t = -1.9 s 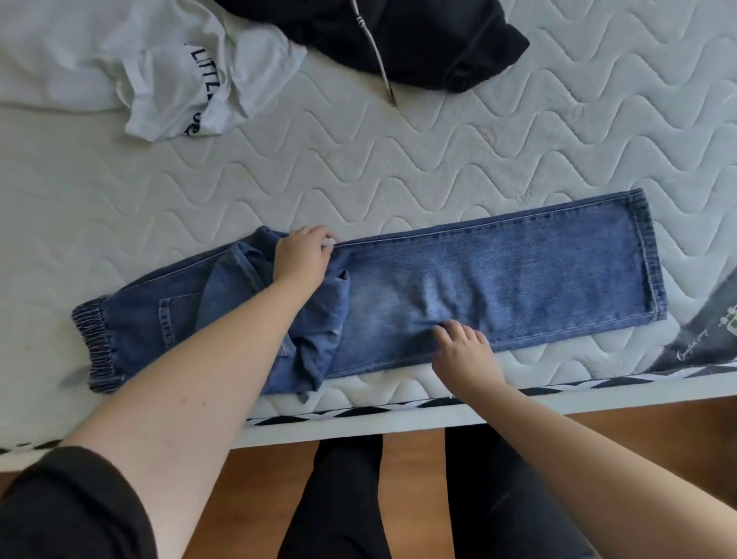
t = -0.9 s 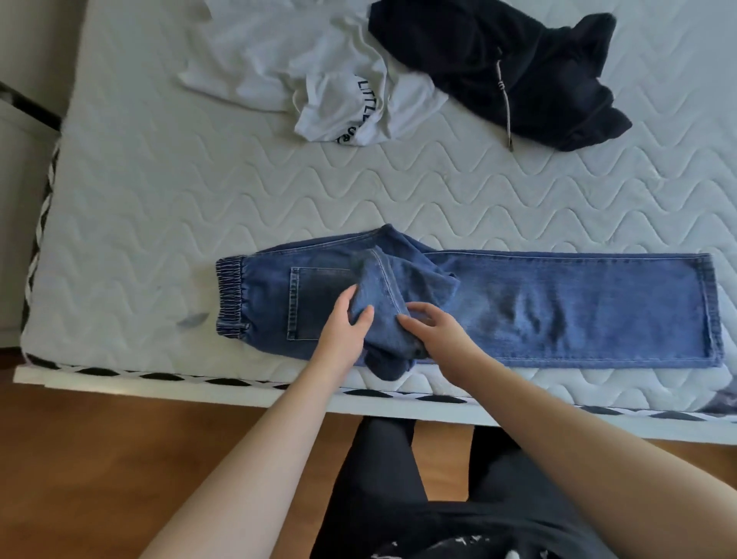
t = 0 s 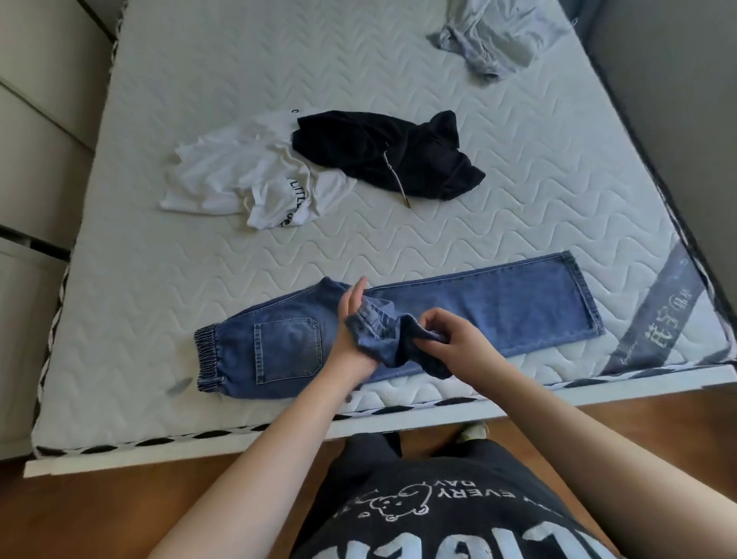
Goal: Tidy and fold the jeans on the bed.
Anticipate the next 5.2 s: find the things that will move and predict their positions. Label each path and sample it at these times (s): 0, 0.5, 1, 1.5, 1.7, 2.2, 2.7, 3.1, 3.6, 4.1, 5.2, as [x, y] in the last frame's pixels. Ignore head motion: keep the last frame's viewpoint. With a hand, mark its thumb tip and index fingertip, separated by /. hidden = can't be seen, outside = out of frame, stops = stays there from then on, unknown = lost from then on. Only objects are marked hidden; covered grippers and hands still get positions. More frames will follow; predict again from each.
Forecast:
blue denim jeans: [397, 328] [446, 346] [442, 337] [415, 332] [424, 345] [419, 330] [427, 326] [469, 313] [513, 317] [503, 320] [488, 300]
left hand: [390, 323]/[377, 291] [465, 325]/[451, 313] [513, 261]/[522, 259] [518, 328]/[549, 308] [495, 281]/[520, 281] [539, 226]/[541, 225] [587, 212]/[587, 214] [605, 216]/[593, 224] [593, 254]/[587, 257] [561, 260]/[552, 259] [536, 279]/[544, 265]
right hand: [415, 339]/[419, 336] [516, 328]/[526, 313] [586, 288]/[587, 282] [584, 261]/[566, 251] [560, 256]/[562, 258] [569, 266]/[560, 249] [561, 329]/[601, 290] [630, 317]/[629, 327] [620, 335]/[621, 341] [594, 325]/[599, 334] [585, 321]/[602, 302]

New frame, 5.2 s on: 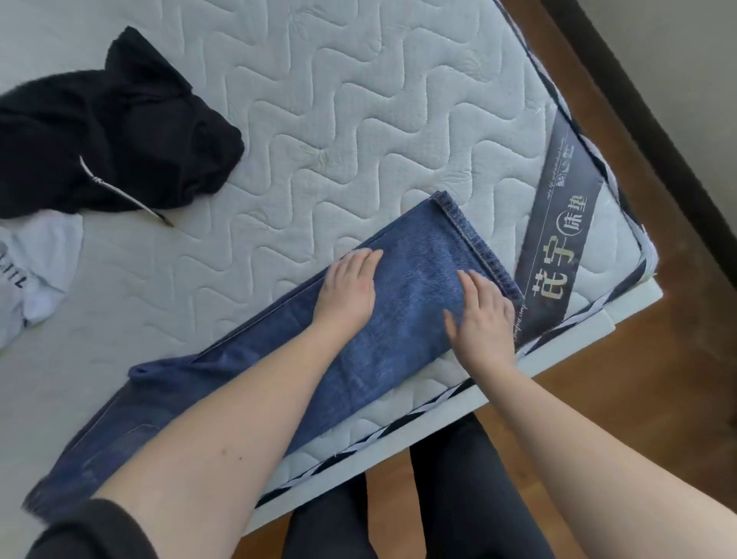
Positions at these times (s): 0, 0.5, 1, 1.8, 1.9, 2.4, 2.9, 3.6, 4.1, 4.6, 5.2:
blue denim jeans: [305, 352] [290, 379] [252, 404] [229, 409] [225, 415] [247, 400] [246, 400] [252, 398] [249, 401] [216, 430] [221, 431]
left hand: [366, 280]/[374, 249] [261, 386]/[247, 351] [180, 368]/[176, 367] [133, 377]/[130, 370] [136, 378]/[124, 363] [206, 393]/[184, 367] [210, 391]/[185, 366] [191, 388]/[160, 368] [147, 376]/[138, 374] [171, 445]/[167, 433] [158, 424]/[162, 427]
right hand: [448, 312]/[465, 274] [311, 361]/[296, 325] [220, 373]/[220, 349] [225, 377]/[216, 352] [228, 398]/[213, 371] [260, 351]/[250, 318] [264, 350]/[250, 317] [281, 338]/[277, 302] [211, 403]/[199, 370] [220, 393]/[202, 378] [182, 397]/[172, 373]

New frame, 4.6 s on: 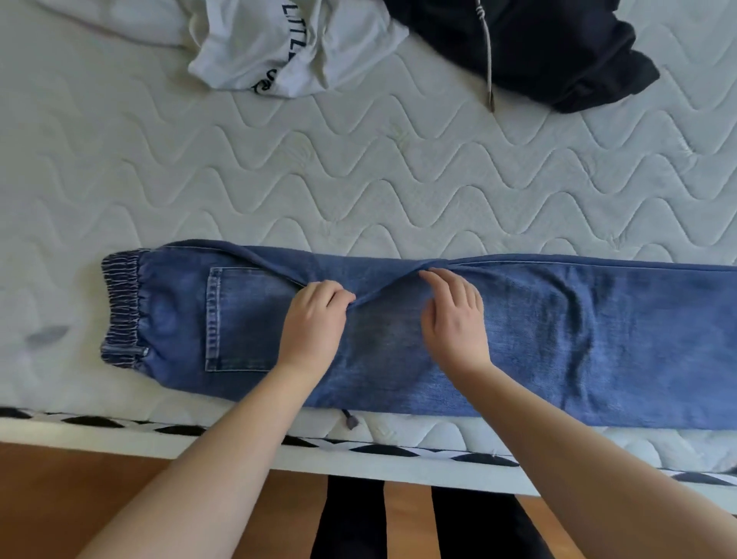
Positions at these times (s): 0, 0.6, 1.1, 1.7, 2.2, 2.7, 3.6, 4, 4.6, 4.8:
blue denim jeans: [403, 337] [401, 341] [409, 334] [427, 336] [433, 342] [383, 339] [392, 352] [417, 355] [530, 345] [562, 345]
left hand: [332, 316]/[345, 301] [347, 285]/[342, 291] [350, 284]/[328, 241] [333, 311]/[359, 275] [330, 336]/[347, 302] [170, 292]/[161, 271] [150, 306]/[141, 284] [255, 343]/[244, 293] [472, 342]/[468, 269] [525, 316]/[511, 261]
right hand: [435, 302]/[429, 273] [368, 276]/[369, 245] [431, 282]/[445, 247] [464, 290]/[482, 254] [373, 306]/[360, 279] [371, 297]/[357, 283] [369, 272]/[347, 284] [380, 269]/[353, 284] [503, 279]/[473, 290] [562, 273]/[507, 279]

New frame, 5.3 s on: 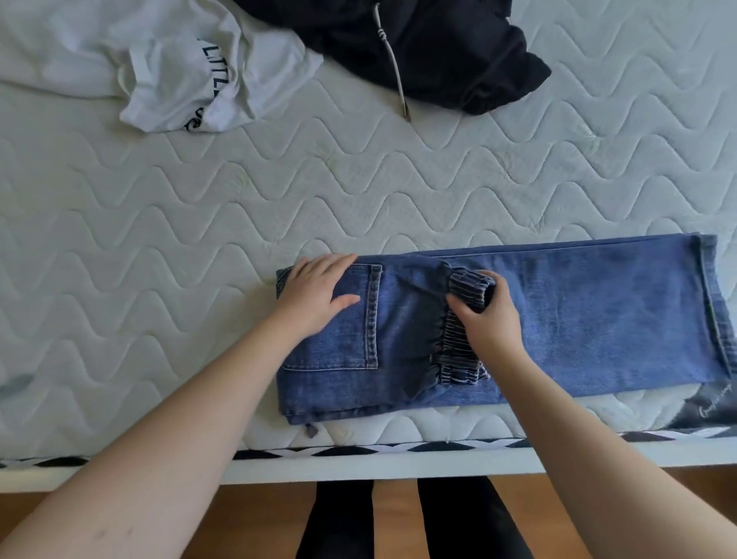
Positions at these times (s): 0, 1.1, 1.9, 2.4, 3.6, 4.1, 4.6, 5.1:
blue denim jeans: [507, 323] [507, 320] [508, 330] [476, 319] [485, 335] [420, 324] [392, 335] [402, 329]
left hand: [358, 293]/[352, 251] [392, 284]/[377, 266] [441, 311]/[448, 271] [510, 354]/[511, 307] [523, 261]/[550, 273] [316, 267]/[393, 277] [333, 287]/[346, 304] [351, 335]/[317, 318]
right hand: [446, 297]/[472, 273] [487, 285]/[528, 256] [480, 304]/[478, 281] [672, 325]/[721, 306] [575, 331]/[571, 276] [383, 356]/[374, 284] [332, 365]/[327, 312] [461, 327]/[462, 293]

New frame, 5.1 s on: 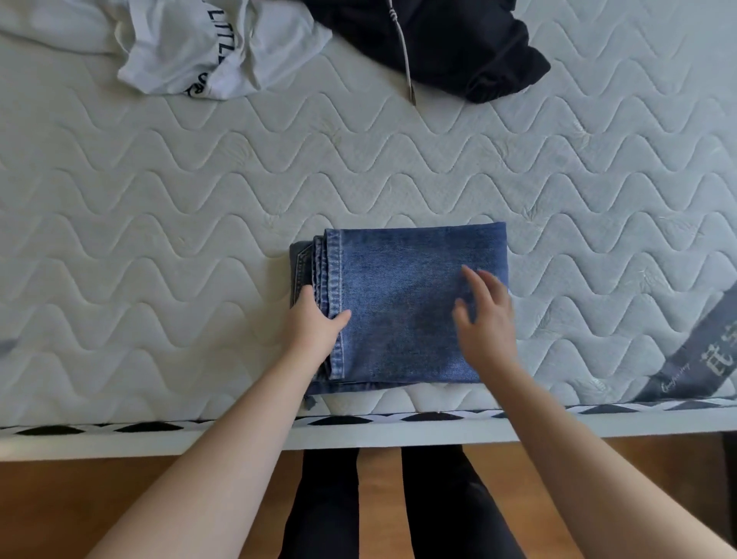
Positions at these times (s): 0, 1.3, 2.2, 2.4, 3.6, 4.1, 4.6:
blue denim jeans: [401, 305] [395, 310] [397, 307] [400, 305] [397, 308] [440, 404] hidden
left hand: [352, 309]/[317, 293] [314, 266]/[292, 251] [305, 264]/[280, 225] [380, 311]/[380, 273] [328, 313]/[309, 300] [298, 377]/[263, 330] unknown
right hand: [459, 303]/[461, 271] [431, 266]/[441, 233] [443, 272]/[458, 234] [429, 320]/[440, 282] [457, 303]/[481, 265] [590, 402]/[631, 347] unknown

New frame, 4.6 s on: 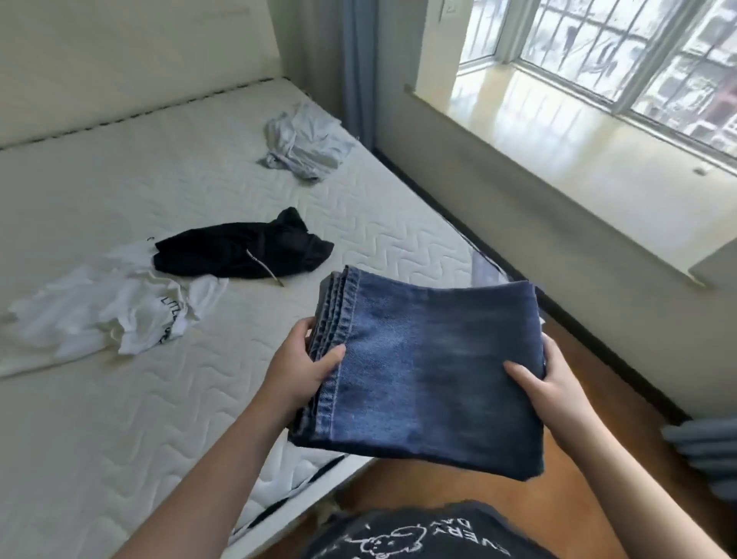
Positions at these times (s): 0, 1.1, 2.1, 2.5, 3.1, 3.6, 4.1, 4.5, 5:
blue denim jeans: [420, 371] outside outside [709, 195] [596, 149] [533, 121] [457, 137] [413, 158] [383, 191]
left hand: [343, 346]/[324, 320] outside/[731, 312] outside/[721, 204] [669, 181]/[631, 181] [564, 149]/[542, 146] [500, 130]/[493, 120] [429, 145]/[415, 142] [386, 169]/[370, 171] [359, 205]/[343, 207]
right hand: [502, 360]/[519, 327] outside outside outside [622, 134]/[621, 117] [549, 105]/[542, 95] [469, 120]/[460, 118] [425, 141]/[418, 139] [400, 179]/[396, 176]

